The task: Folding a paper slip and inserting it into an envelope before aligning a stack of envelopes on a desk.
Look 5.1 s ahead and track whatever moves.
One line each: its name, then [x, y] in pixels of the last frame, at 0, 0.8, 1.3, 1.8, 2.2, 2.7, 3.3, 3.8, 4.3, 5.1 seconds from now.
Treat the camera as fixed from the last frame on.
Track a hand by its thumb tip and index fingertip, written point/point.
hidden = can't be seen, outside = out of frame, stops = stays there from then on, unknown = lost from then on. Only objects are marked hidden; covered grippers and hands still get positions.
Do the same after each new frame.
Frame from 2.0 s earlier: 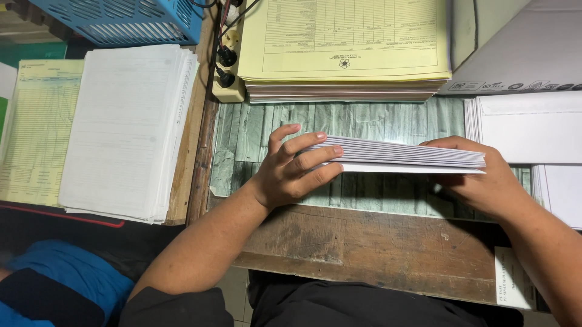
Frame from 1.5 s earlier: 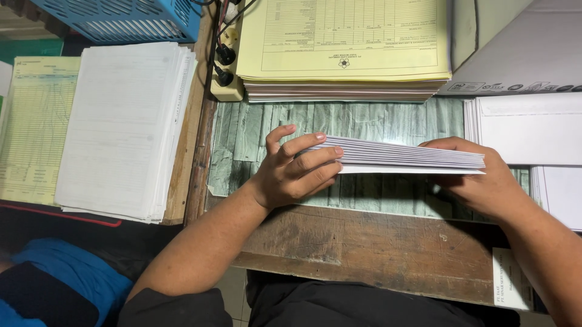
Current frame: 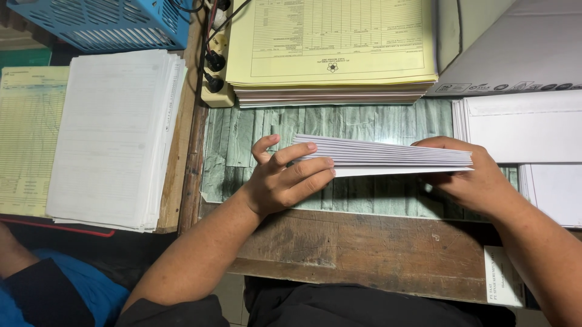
left hand: [330, 165]/[332, 175] [330, 165]/[335, 160] [329, 169]/[337, 168] [329, 169]/[336, 168] [330, 170]/[332, 173] [328, 170]/[324, 170] [323, 170]/[326, 180] [324, 167]/[333, 158] [328, 168]/[331, 169] [321, 164]/[333, 159]

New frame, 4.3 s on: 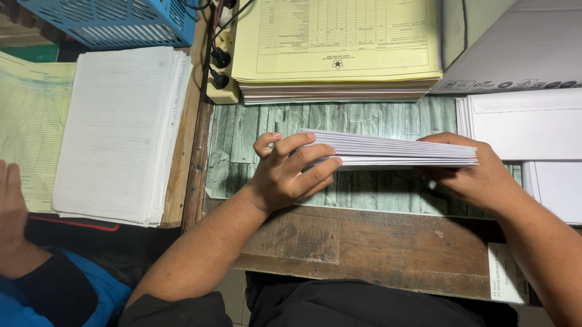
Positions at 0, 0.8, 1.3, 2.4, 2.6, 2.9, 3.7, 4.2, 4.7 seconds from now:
stack of white envelopes: [388, 151] [389, 151] [388, 151] [388, 152] [388, 152] [388, 154] [389, 153] [387, 167] [376, 186]
left hand: [333, 163]/[336, 164] [326, 159]/[338, 154] [328, 156]/[336, 156] [329, 159]/[335, 144] [331, 161]/[333, 148] [331, 159]/[334, 150] [330, 164]/[323, 145] [334, 171]/[324, 151] [327, 188]/[322, 169]
right hand: [424, 174]/[419, 145] [427, 172]/[421, 145] [426, 173]/[419, 145] [426, 173]/[419, 146] [425, 174]/[419, 147] [426, 174]/[419, 148] [429, 172]/[422, 146] [430, 181]/[433, 158] [424, 186]/[431, 149]

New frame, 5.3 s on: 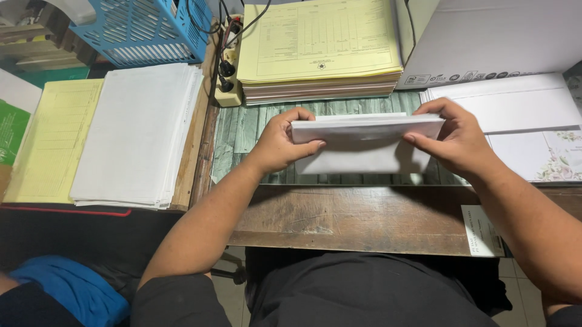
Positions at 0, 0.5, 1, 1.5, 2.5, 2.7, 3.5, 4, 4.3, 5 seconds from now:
stack of white envelopes: [366, 144] [361, 130] [392, 111] [431, 70] [428, 73] [424, 70] [419, 81] [420, 81] [422, 79] [390, 115]
single white envelope: hidden [361, 154] [359, 145] [347, 138] [335, 145] [323, 148] [231, 151] stops
left hand: [322, 146]/[314, 129] [323, 132]/[309, 112] [335, 155]/[310, 92] [337, 167]/[330, 115] [326, 180]/[320, 114] [323, 186]/[315, 116] [251, 163]/[205, 144] [252, 163]/[213, 144] [255, 164]/[215, 144] [343, 139]/[316, 78]
right hand: [410, 139]/[418, 119] [399, 131]/[415, 113] [432, 123]/[452, 98] [467, 94]/[499, 72] [463, 92]/[479, 61] [462, 95]/[472, 63] [470, 103]/[468, 94] [463, 99]/[461, 78] [457, 101]/[486, 75] [434, 125]/[448, 100]

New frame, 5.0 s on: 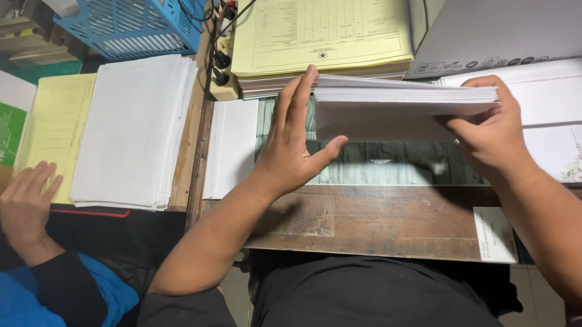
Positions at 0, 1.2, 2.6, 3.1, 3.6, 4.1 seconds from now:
stack of white envelopes: [398, 109] [387, 119] [401, 129] [371, 119] [381, 131] [422, 125]
left hand: [344, 141]/[314, 74] [339, 136]/[330, 114] [363, 153]/[362, 130] [368, 147]/[352, 123] [372, 153]/[368, 145] [378, 169]/[380, 148]
right hand: [446, 120]/[464, 92] [455, 98]/[457, 78] [390, 154]/[390, 146] [380, 147]/[398, 120] [396, 144]/[406, 114] [434, 141]/[437, 94]

